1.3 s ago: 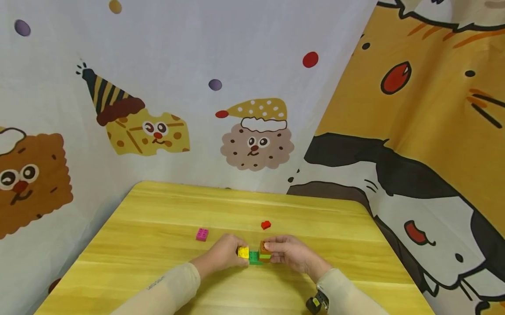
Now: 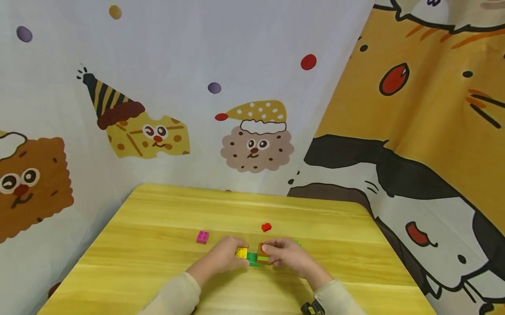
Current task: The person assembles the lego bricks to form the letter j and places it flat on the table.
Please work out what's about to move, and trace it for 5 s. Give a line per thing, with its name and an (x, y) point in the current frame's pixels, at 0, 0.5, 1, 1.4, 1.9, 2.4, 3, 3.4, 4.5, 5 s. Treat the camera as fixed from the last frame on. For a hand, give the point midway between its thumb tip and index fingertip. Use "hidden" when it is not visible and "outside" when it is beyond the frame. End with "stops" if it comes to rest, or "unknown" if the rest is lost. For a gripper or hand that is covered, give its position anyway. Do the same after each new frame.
lime green square lego brick: (297, 242) (297, 242) (297, 242) (297, 242) (297, 242) (297, 242) (293, 242) (292, 238) (265, 242) (263, 243)
right hand: (265, 248) (264, 245) (303, 245) (306, 261) (302, 264) (296, 263) (296, 258) (295, 242) (265, 248) (262, 237)

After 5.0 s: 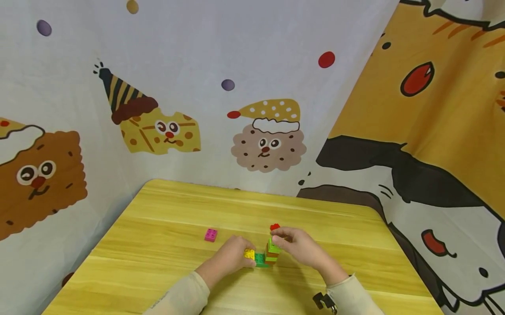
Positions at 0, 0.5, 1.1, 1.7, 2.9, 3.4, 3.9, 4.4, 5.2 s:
left hand: (257, 261) (257, 261) (257, 261) (257, 261) (257, 261) (257, 260) (251, 251) (211, 226) (215, 239)

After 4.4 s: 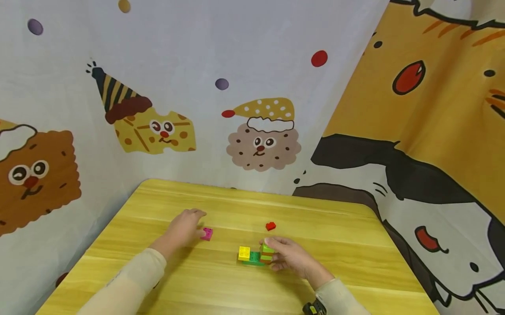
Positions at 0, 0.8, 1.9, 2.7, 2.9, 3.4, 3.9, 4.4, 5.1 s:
magenta square lego brick: (207, 234) (208, 234) (268, 233) (271, 240) stops
left hand: (207, 225) (210, 238) (271, 239) (276, 244) (275, 245) (275, 247) (276, 249) (264, 248) (244, 257)

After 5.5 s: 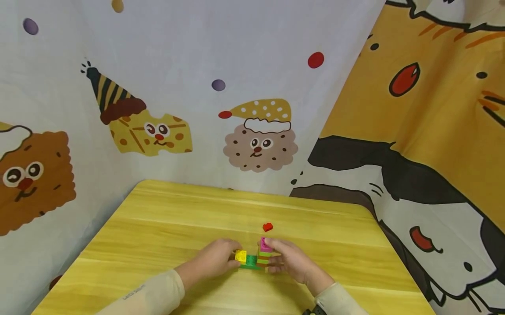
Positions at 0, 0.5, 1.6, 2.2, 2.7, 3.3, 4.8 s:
lime green square lego brick: (265, 253) (265, 253) (260, 243) stops
right hand: (265, 243) (265, 244) (261, 234) (260, 237) (261, 235) (276, 223) (263, 227)

